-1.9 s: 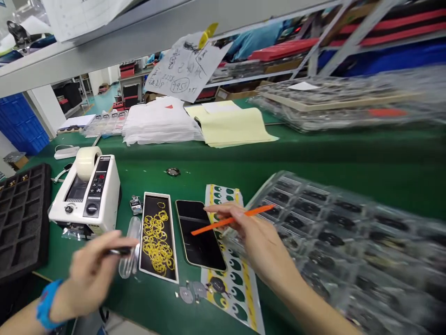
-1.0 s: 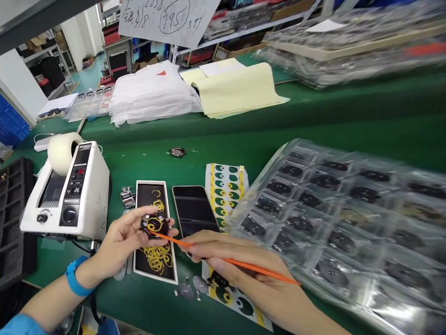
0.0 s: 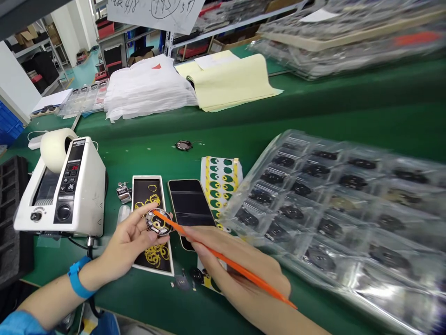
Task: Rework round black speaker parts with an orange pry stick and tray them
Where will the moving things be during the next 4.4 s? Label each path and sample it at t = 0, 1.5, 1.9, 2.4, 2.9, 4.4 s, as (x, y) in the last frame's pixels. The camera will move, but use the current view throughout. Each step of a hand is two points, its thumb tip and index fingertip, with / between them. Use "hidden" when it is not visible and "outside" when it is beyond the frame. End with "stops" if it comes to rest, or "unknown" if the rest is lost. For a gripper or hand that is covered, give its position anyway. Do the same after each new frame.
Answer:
orange pry stick: (223, 258) (239, 254) (251, 227) (256, 229) (200, 265) (197, 271)
round black speaker part: (159, 222) (148, 224) (148, 226) (147, 236) (153, 229) (136, 205)
yellow adhesive backing ring: (158, 223) (148, 224) (148, 224) (147, 235) (153, 228) hidden
left hand: (160, 233)/(160, 204) (151, 226)/(157, 207) (158, 232)/(160, 214) (157, 240)/(158, 233) (163, 236)/(163, 216) (140, 212)/(137, 193)
right hand: (199, 241)/(181, 234) (223, 253)/(196, 252) (228, 222)/(208, 221) (230, 220)/(210, 220) (188, 238)/(175, 241) (174, 243)/(171, 256)

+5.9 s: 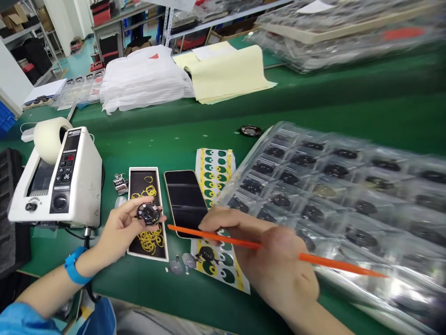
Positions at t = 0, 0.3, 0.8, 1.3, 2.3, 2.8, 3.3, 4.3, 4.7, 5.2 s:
orange pry stick: (272, 249) (241, 238) (217, 229) (235, 231) (211, 264) (238, 242) outside (286, 190) (200, 232) (227, 223)
round black speaker part: (148, 213) (150, 218) (153, 224) (144, 210) (144, 209) (139, 206) (137, 205) (143, 217) (149, 217) (157, 222)
thin black speaker cover: hidden hidden hidden hidden hidden hidden hidden (235, 192) (157, 227) hidden
left hand: (149, 219)/(157, 200) (149, 225)/(162, 203) (152, 234)/(165, 210) (143, 216)/(151, 196) (145, 213)/(149, 194) (142, 209)/(143, 192) (144, 207)/(141, 191) (158, 223)/(161, 219) (159, 223)/(151, 238) (156, 228)/(167, 212)
right hand: (272, 231)/(200, 236) (191, 225)/(182, 231) (181, 229)/(174, 235) (190, 224)/(182, 231) (182, 236)/(163, 233) (205, 224)/(183, 220) outside (211, 196)/(222, 209) (168, 223)/(169, 233) (180, 215)/(172, 224)

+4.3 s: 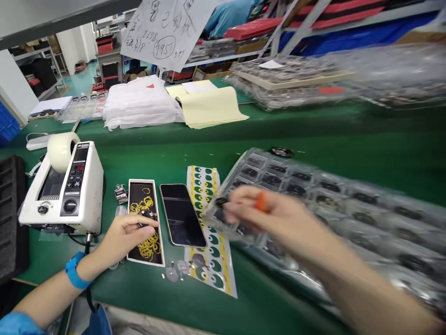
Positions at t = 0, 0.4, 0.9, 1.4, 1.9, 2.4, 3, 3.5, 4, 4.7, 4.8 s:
orange pry stick: (260, 202) (195, 235) (217, 227) (199, 225) (196, 225) (187, 232) (186, 240) (179, 227) (198, 271) (188, 247) (188, 247)
round black speaker part: (144, 223) (151, 222) (158, 227) (159, 227) (159, 227) (157, 227) (155, 225) (158, 230) (150, 229) (154, 234) (153, 234)
thin black speaker cover: (222, 203) (158, 231) hidden hidden hidden hidden hidden hidden hidden hidden hidden
left hand: (158, 229)/(160, 226) (161, 227)/(152, 242) (157, 232)/(166, 218) (155, 237)/(165, 213) (157, 239)/(166, 216) (163, 231)/(163, 219) (163, 228)/(160, 219) (164, 228)/(163, 224) (158, 229)/(146, 226) (162, 234)/(161, 225) (161, 235)/(161, 225)
right hand: (203, 205)/(213, 218) (168, 228)/(169, 236) (178, 221)/(171, 228) (166, 225)/(166, 235) (166, 225)/(166, 237) (164, 226)/(163, 236) (163, 225)/(163, 232) (164, 225)/(168, 236) (173, 250)/(159, 251) (163, 232)/(158, 230) (163, 232)/(158, 231)

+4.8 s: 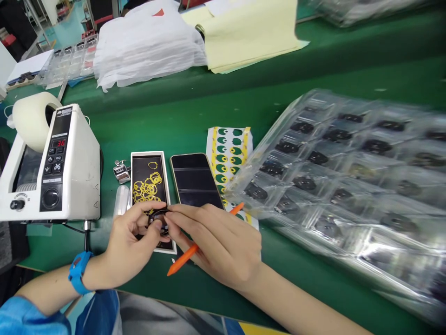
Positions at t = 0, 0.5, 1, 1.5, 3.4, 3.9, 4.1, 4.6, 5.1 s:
orange pry stick: (206, 239) (205, 240) (201, 237) (206, 257) (207, 230) (206, 225) (206, 223) (206, 219) (209, 226)
round black speaker part: (159, 221) (159, 223) (157, 220) (152, 224) (160, 209) (162, 212) (163, 214) (165, 218) (169, 229)
piece of clear tape: hidden hidden hidden hidden hidden (47, 230) (36, 242) (94, 236) (169, 227)
left hand: (169, 222)/(169, 207) (161, 224)/(168, 210) (163, 224)/(165, 209) (168, 227)/(152, 220) (159, 234)/(174, 218) (35, 231)/(58, 229) (31, 238)/(40, 252) (98, 226)/(98, 254) (160, 222)/(148, 240)
right hand: (171, 220)/(164, 219) (171, 220)/(166, 220) (168, 217)/(165, 222) (175, 221)/(164, 223) (173, 219)/(173, 236) unknown

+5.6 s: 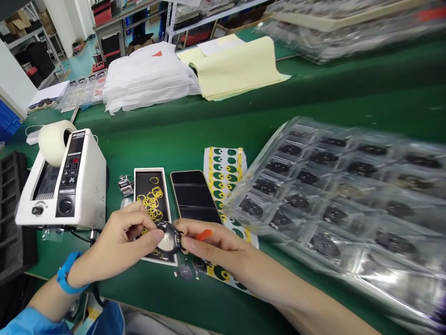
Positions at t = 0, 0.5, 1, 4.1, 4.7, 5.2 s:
orange pry stick: (202, 235) (200, 235) (201, 236) (194, 137) (193, 140) (193, 126)
round black speaker part: (167, 238) (166, 237) (165, 240) (174, 133) (181, 132) (188, 132)
left hand: (161, 229)/(151, 249) (161, 228)/(151, 246) (155, 223)/(160, 229) unknown
right hand: (176, 235)/(190, 254) (175, 231)/(191, 252) (176, 237)/(186, 258) (190, 136)/(175, 140) (192, 137)/(177, 142) (191, 125)/(183, 130)

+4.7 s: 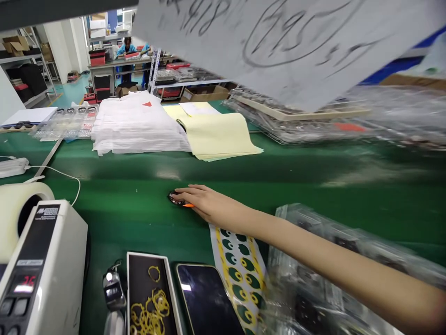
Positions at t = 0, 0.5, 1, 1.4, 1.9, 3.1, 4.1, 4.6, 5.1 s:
orange pry stick: (188, 206) (195, 201) hidden hidden hidden hidden hidden outside outside
round black speaker part: (177, 197) (197, 219) stops
right hand: (187, 202)/(169, 202) (195, 202)/(181, 200) unknown

